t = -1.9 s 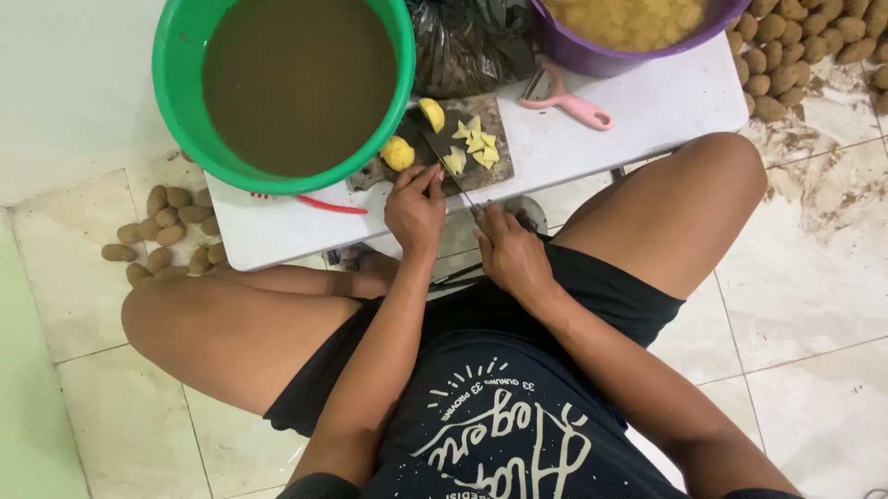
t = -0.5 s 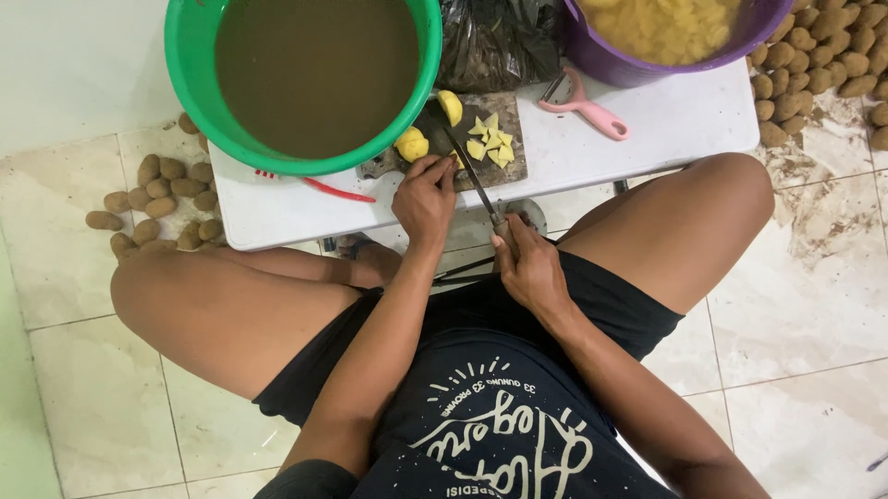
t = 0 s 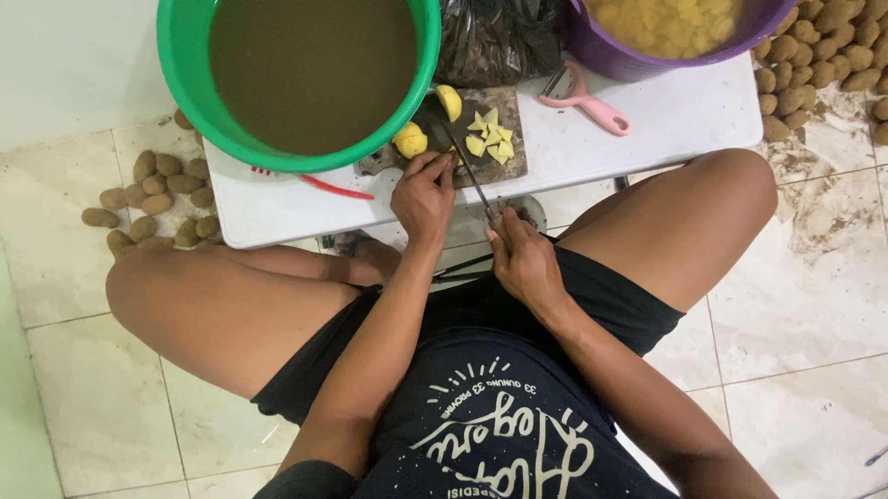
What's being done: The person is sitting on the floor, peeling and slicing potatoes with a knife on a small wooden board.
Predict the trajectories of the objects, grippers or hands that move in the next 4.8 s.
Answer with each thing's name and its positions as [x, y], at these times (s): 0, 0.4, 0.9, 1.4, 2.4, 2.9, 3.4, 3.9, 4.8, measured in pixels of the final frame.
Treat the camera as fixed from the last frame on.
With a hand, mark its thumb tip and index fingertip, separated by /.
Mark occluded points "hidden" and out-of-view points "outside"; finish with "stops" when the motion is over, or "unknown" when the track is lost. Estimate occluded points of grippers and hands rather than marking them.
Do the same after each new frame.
kitchen knife: [472, 176] [466, 173] [474, 183] [480, 181] [470, 178] [472, 183] [488, 191] [483, 192] [478, 193]
right hand: [489, 231]/[503, 204] [480, 217]/[494, 192] [489, 229]/[505, 203] [499, 234]/[511, 210] [487, 232]/[501, 206] [488, 232]/[502, 206] [498, 244]/[515, 220] [498, 250]/[512, 223] [495, 252]/[503, 226]

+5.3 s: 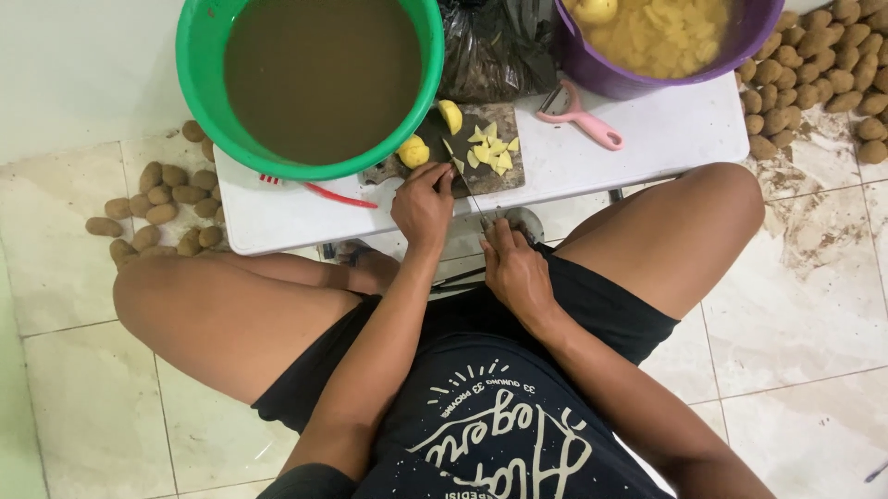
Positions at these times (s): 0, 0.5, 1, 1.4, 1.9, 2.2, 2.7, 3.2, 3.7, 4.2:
kitchen knife: [470, 194] [487, 199] [519, 209] [533, 215] [471, 195] stops
left hand: [450, 174]/[448, 169] [454, 176]/[451, 168] [500, 180]/[492, 170] [455, 177]/[458, 157] [445, 175]/[445, 167] stops
right hand: [484, 243]/[497, 218] [502, 256]/[513, 228] [545, 259]/[539, 231] [543, 264]/[552, 227] [483, 248]/[494, 219] [482, 248]/[489, 220] [480, 238]/[489, 209] [485, 245]/[494, 217] [487, 256]/[497, 226] [488, 256]/[497, 226]

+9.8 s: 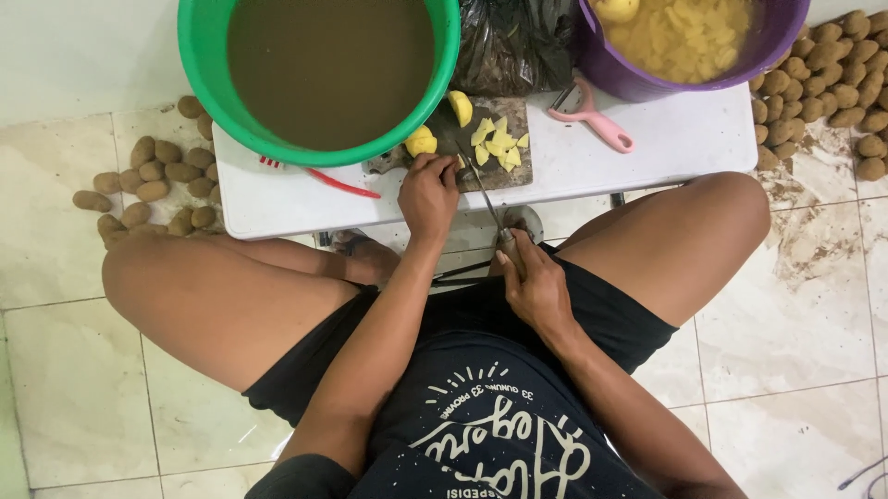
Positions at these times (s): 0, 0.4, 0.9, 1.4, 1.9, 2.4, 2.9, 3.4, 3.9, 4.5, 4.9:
kitchen knife: [486, 197] [481, 196] [480, 195] [488, 192] [479, 196] [480, 197] [478, 195] [475, 191] [488, 196] [491, 195] [528, 202]
left hand: [452, 166]/[452, 163] [449, 171]/[448, 162] [449, 170]/[449, 163] [452, 167]/[452, 162] [448, 172]/[446, 163] [447, 174]/[446, 165] [447, 172]/[445, 163] [448, 168]/[448, 164] [451, 166]/[451, 163] [448, 174]/[453, 162] [513, 190]/[515, 177]
right hand: [501, 255]/[512, 223] [499, 257]/[510, 225] [496, 251]/[506, 222] [501, 244]/[511, 214] [496, 256]/[505, 224] [496, 254]/[504, 225] [495, 251]/[504, 221] [491, 243]/[502, 215] [501, 255]/[514, 228] [505, 251]/[514, 218] [547, 245]/[548, 212]

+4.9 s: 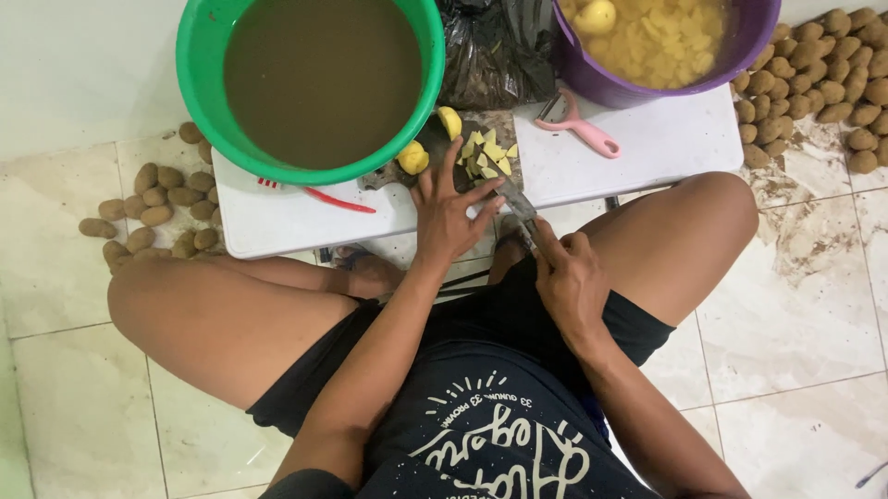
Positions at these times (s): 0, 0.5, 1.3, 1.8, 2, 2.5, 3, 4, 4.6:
kitchen knife: [519, 208] [528, 220] [522, 196] [520, 195] [517, 195] [503, 210] [493, 207] [493, 205] [486, 206]
peeled potato wedge: [451, 125] [451, 125] [446, 126] [447, 128] [447, 134] [445, 135] [444, 153] [446, 167] [447, 173]
left hand: [502, 196]/[504, 184] [490, 190]/[481, 161] [450, 158]/[453, 133] [454, 158]/[447, 130] [455, 160]/[445, 129] [444, 164]/[453, 130] [438, 171]/[449, 139] [447, 174]/[446, 162] [449, 179]/[443, 171]
right hand: [540, 248]/[539, 217] [554, 271]/[556, 238] [530, 253]/[543, 221] [527, 251]/[541, 219] [524, 250]/[539, 219] [516, 258]/[528, 228] [510, 256]/[521, 228] [504, 255]/[518, 229] [501, 256]/[512, 228]

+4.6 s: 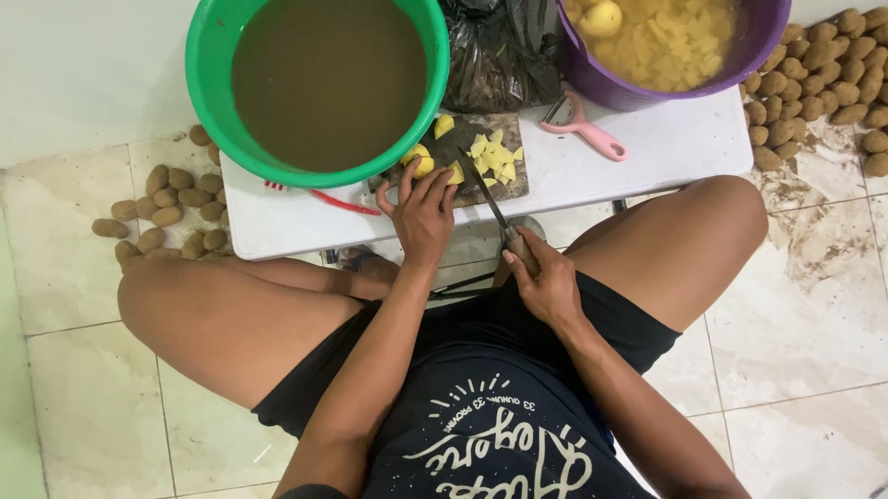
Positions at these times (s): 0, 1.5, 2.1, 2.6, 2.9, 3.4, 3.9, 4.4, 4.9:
kitchen knife: [494, 207] [490, 205] [477, 194] [482, 204] [483, 206] [482, 196] [476, 194] [475, 197] [483, 211]
right hand: [509, 257]/[521, 229] [507, 255]/[517, 229] [496, 244]/[505, 219] [496, 252]/[506, 225] [495, 256]/[506, 227] [495, 243]/[507, 219] [495, 246]/[506, 219] [488, 238]/[499, 210] [498, 261]/[510, 233]

